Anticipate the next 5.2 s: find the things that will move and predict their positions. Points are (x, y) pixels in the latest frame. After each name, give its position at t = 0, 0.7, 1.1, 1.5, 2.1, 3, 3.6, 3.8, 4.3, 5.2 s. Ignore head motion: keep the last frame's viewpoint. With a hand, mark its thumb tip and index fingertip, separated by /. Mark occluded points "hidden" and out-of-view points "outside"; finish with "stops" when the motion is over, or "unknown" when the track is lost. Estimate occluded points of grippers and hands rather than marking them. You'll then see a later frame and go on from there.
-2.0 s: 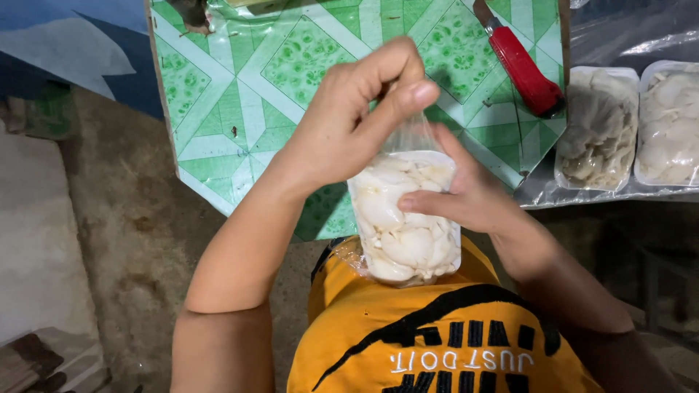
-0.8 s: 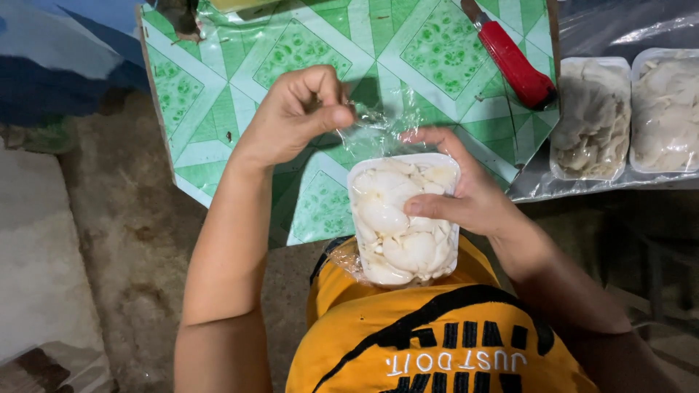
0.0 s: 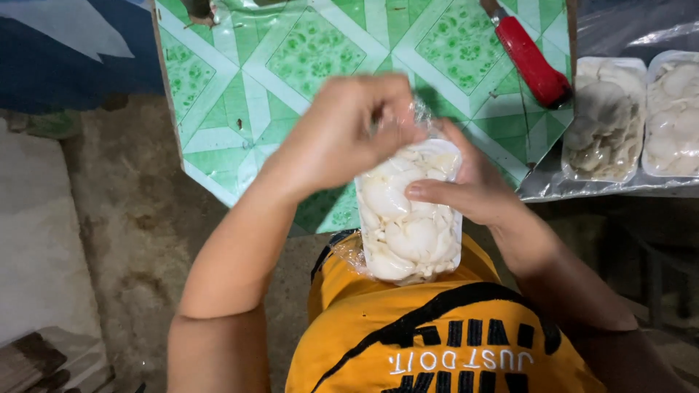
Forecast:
left hand: (421, 129)/(403, 142) (332, 59)/(344, 29) (398, 102)/(407, 102) (416, 96)/(405, 98) (413, 74)/(387, 92) (411, 97)/(366, 114) (395, 73)/(369, 98) (381, 56)/(360, 89) (373, 50)/(347, 77) (439, 151)/(449, 106)
right hand: (411, 195)/(414, 131) (412, 197)/(407, 138) (414, 199)/(390, 141) (414, 194)/(407, 147) (411, 200)/(412, 147) (407, 205)/(408, 151) (404, 204)/(400, 144) (410, 208)/(409, 128) (410, 214)/(435, 108) (420, 208)/(411, 133)

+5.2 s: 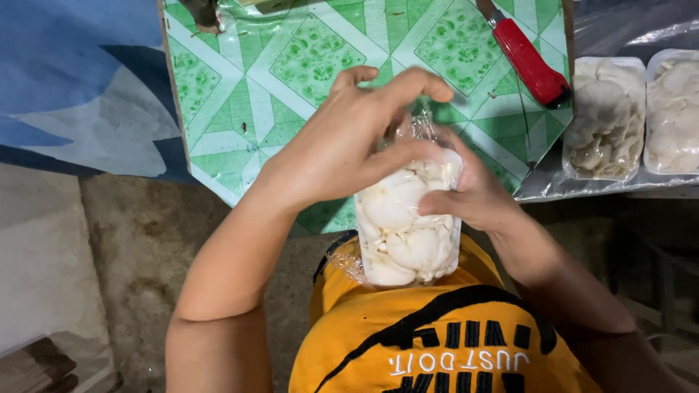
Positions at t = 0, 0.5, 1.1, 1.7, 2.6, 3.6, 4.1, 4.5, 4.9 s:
white tray of mushrooms in clear plastic wrap: (408, 217) (409, 218) (411, 218) (411, 221) (401, 228) (411, 227) (413, 220) (410, 231) (411, 245)
left hand: (439, 150)/(448, 106) (435, 156)/(457, 142) (441, 158)/(460, 134) (415, 173)/(426, 171) (446, 161)/(474, 149) (377, 127)/(362, 133) unknown
right hand: (422, 208)/(412, 135) (428, 220)/(412, 132) (421, 217)/(414, 138) (415, 221)/(406, 132) (406, 237)/(395, 172) (423, 235)/(408, 143) (426, 225)/(412, 154) (455, 220)/(436, 148) (466, 164)/(468, 185)

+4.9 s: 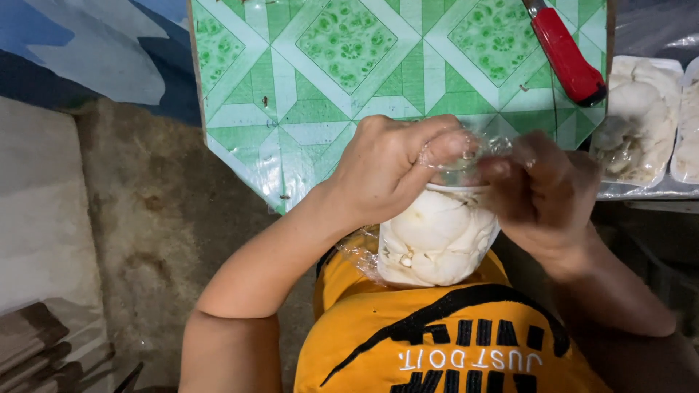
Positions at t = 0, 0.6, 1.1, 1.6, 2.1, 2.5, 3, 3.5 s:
white tray of mushrooms in clear plastic wrap: (437, 231) (440, 231) (426, 213) (429, 210) (440, 208) (442, 201) (432, 152) (416, 207)
left hand: (456, 145)/(469, 150) (450, 109)/(439, 167) (413, 127)/(425, 148) (409, 130)/(451, 127) (421, 183)/(426, 205) (444, 208)/(422, 174) (361, 172)/(386, 166) (356, 185)/(379, 180)
right hand: (500, 152)/(498, 175) (476, 119)/(476, 145) (483, 150)/(428, 156) (460, 164)/(436, 161) (517, 132)/(449, 139) (517, 120)/(470, 130) (538, 134)/(508, 108) (483, 187)/(426, 183)

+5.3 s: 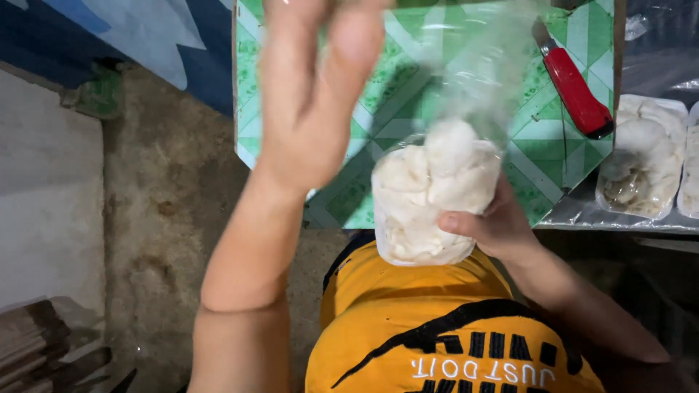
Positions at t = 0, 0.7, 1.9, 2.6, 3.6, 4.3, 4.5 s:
white tray of mushrooms in clear plastic wrap: (434, 198) (432, 230) (422, 222) (461, 183) stops
left hand: (355, 29)/outside (443, 199)/(442, 179) (386, 60)/(378, 21) (345, 44)/(352, 60) (372, 77)/(371, 79) (348, 113)/(371, 102) (369, 109)/(372, 108)
right hand: (444, 220)/(457, 162) (428, 244)/(441, 159) (437, 200)/(430, 167) (439, 157)/(421, 118) (444, 157)/(424, 123) (440, 153)/(420, 130) (440, 155)/(419, 131)

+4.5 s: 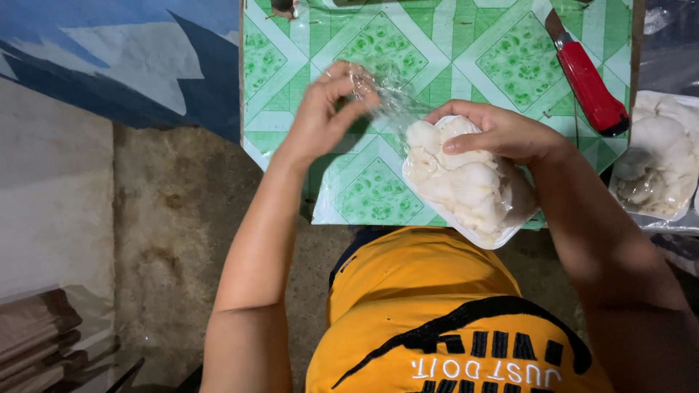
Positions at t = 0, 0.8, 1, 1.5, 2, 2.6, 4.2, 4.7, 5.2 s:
white tray of mushrooms in clear plastic wrap: (467, 181) (465, 182) (466, 181) (466, 180) (466, 181) (470, 184) (433, 200) (435, 204) (429, 219)
left hand: (375, 103)/(378, 102) (402, 86)/(391, 102) (376, 49)/(372, 65) (410, 98)/(401, 98) (392, 76)/(382, 90) (428, 152)/(422, 154) (424, 86)/(422, 14) (425, 135)/(408, 61) (385, 28)/(375, 46)
right hand: (448, 151)/(427, 126) (452, 160)/(433, 125) (451, 160)/(437, 126) (445, 157)/(436, 121) (450, 158)/(437, 127) (447, 157)/(441, 124) (434, 175)/(427, 124) (443, 172)/(436, 118) (442, 191)/(437, 145)

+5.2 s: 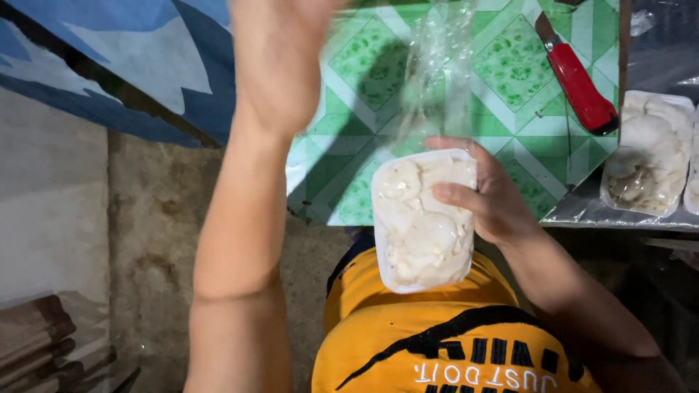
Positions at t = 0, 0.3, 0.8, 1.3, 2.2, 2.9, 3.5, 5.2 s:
white tray of mushrooms in clear plastic wrap: (425, 221) (435, 227) (433, 230) (436, 232) (436, 232) (450, 244) (453, 255) (449, 255)
left hand: (378, 35)/(369, 53) (428, 156)/(422, 166) (422, 190)/(423, 171) (400, 136)/(384, 115) unknown
right hand: (437, 193)/(431, 148) (441, 207)/(439, 155) (462, 179)/(438, 168) (450, 233)/(453, 145) (451, 214)/(450, 155) (487, 95)/(441, 74) (445, 112)/(416, 110) (530, 55)/(455, 31)

